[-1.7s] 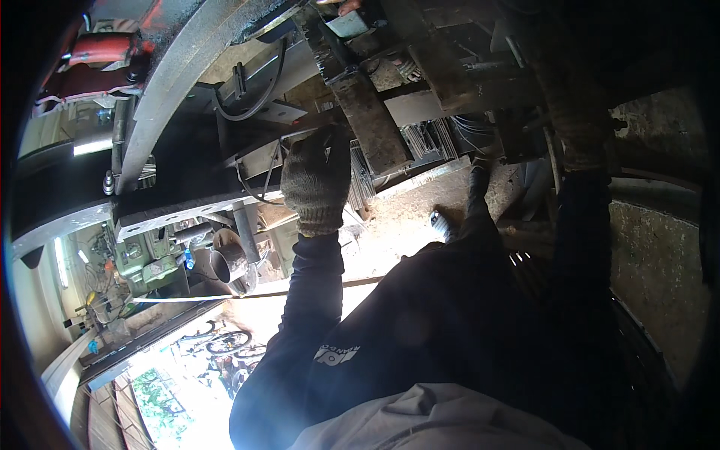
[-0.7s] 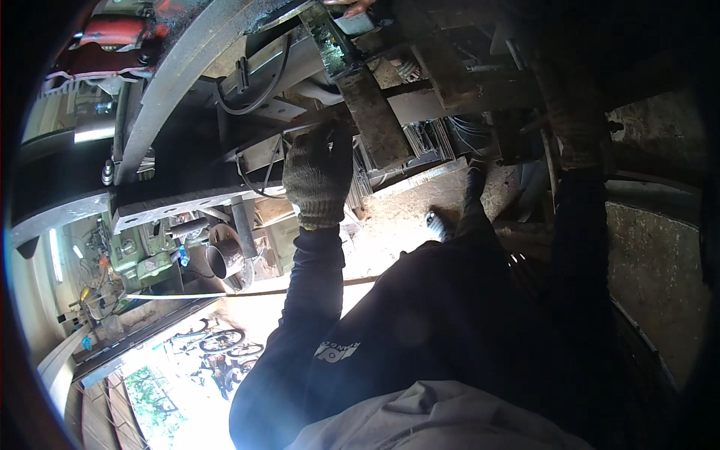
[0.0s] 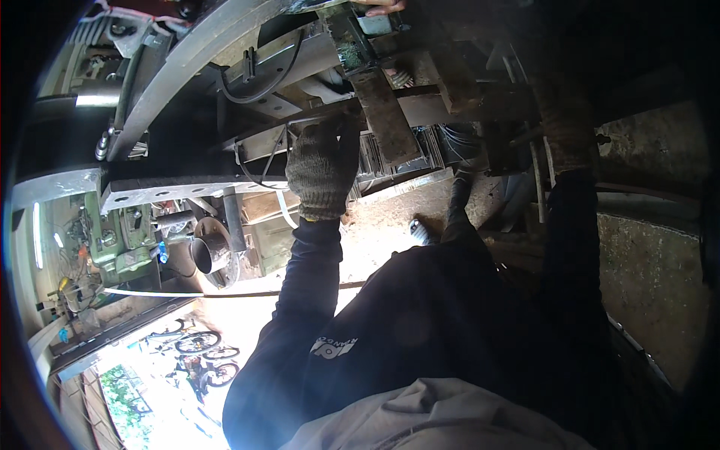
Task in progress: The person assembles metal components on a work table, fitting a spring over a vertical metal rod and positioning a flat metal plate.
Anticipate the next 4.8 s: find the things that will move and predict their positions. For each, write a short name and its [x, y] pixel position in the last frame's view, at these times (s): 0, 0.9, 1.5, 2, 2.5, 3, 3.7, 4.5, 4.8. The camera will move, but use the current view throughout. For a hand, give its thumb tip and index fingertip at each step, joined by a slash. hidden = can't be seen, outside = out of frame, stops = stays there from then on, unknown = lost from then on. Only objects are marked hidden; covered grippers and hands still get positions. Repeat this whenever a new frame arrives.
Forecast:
right hand: [533, 80]/[540, 66] [536, 77]/[541, 68] [540, 81]/[547, 73] [536, 77]/[542, 69] [534, 80]/[539, 73] [535, 77]/[542, 68] [535, 76]/[538, 67] outside outside

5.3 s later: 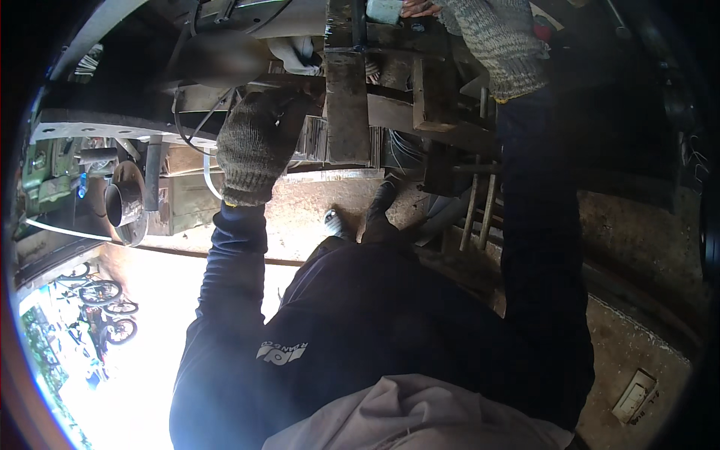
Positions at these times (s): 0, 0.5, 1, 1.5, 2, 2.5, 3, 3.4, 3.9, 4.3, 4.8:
left hand: [305, 101]/[301, 92] [301, 101]/[297, 92] [298, 103]/[293, 95] [307, 64]/[305, 54] [354, 4]/outside [318, 32]/[326, 21] [273, 12]/[274, 2] outside outside outside outside

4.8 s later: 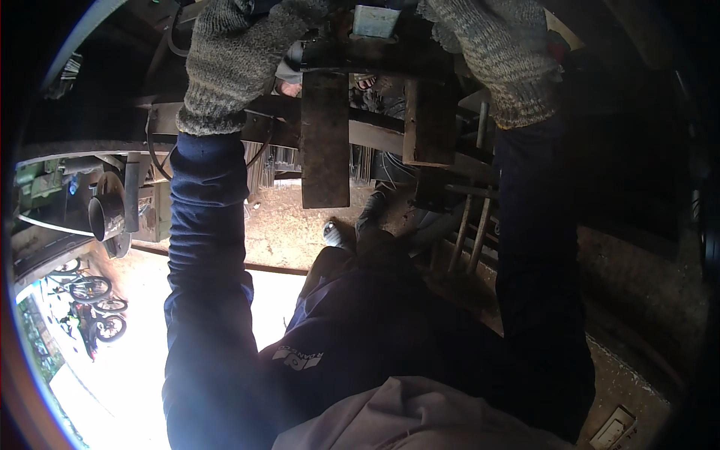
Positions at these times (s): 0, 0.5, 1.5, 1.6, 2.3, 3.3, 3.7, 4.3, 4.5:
short dark metal tube: [266, 6] outside [280, 2] [278, 3] [273, 4] [291, 8] [289, 7] [284, 8] outside
left hand: outside [287, 14]/outside [292, 14]/outside [293, 14]/outside [291, 19]/outside [351, 3]/outside [334, 5]/outside [310, 16]/outside [320, 16]/outside

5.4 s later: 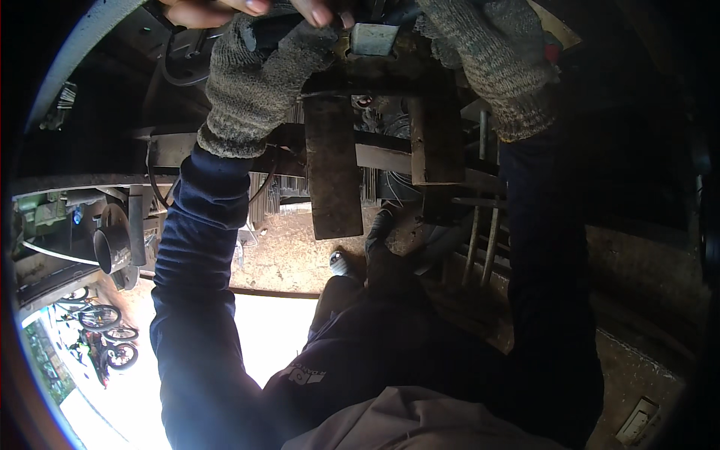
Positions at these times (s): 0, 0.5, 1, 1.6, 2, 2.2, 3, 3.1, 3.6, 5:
short dark metal tube: [273, 29] [259, 38] hidden hidden hidden hidden hidden hidden hidden hidden
left hand: [323, 27]/[333, 7] [287, 20]/[291, 10] [265, 23]/[254, 15] [255, 84]/[262, 55] [269, 144]/[260, 120] [270, 152]/[263, 133] [263, 154]/[254, 133] [261, 152]/[252, 131] [263, 150]/[258, 130] [268, 152]/[260, 128]
right hand: [423, 1]/outside outside outside outside outside outside outside outside [414, 0]/outside outside

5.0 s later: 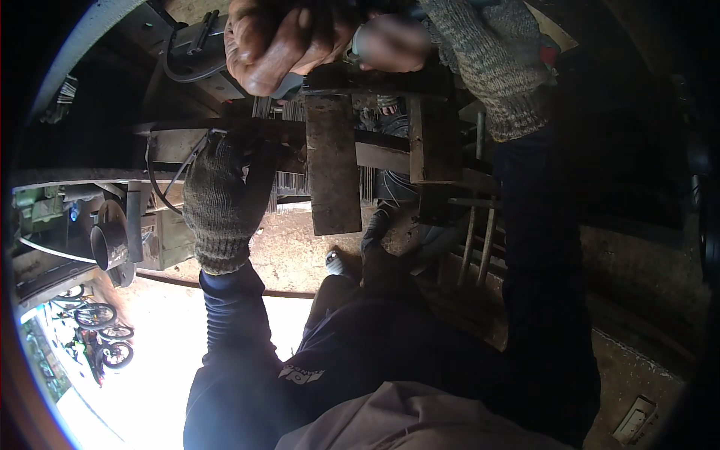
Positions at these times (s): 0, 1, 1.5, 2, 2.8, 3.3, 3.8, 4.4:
right hand: [427, 3]/outside [417, 7]/[422, 5] outside outside outside/[434, 0] outside/[434, 9] stops

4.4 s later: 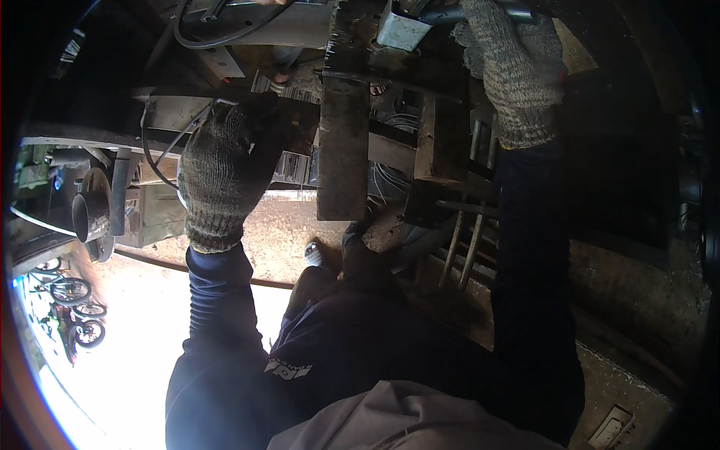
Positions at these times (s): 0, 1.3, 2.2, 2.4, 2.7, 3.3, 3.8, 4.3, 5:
left hand: [280, 124]/[273, 100] [282, 123]/[278, 101] [284, 121]/[275, 99] [282, 122]/[276, 100] [282, 124]/[276, 99] [280, 120]/[278, 97] [291, 91]/[292, 59] [300, 98]/[303, 69] [305, 122]/[309, 98]
right hand: [472, 3]/[472, 15] outside [470, 11]/[475, 16] [478, 1]/[478, 10] [475, 4]/[476, 10] outside [455, 8]/[474, 23] [454, 0]/[459, 22] [451, 13]/[465, 21]

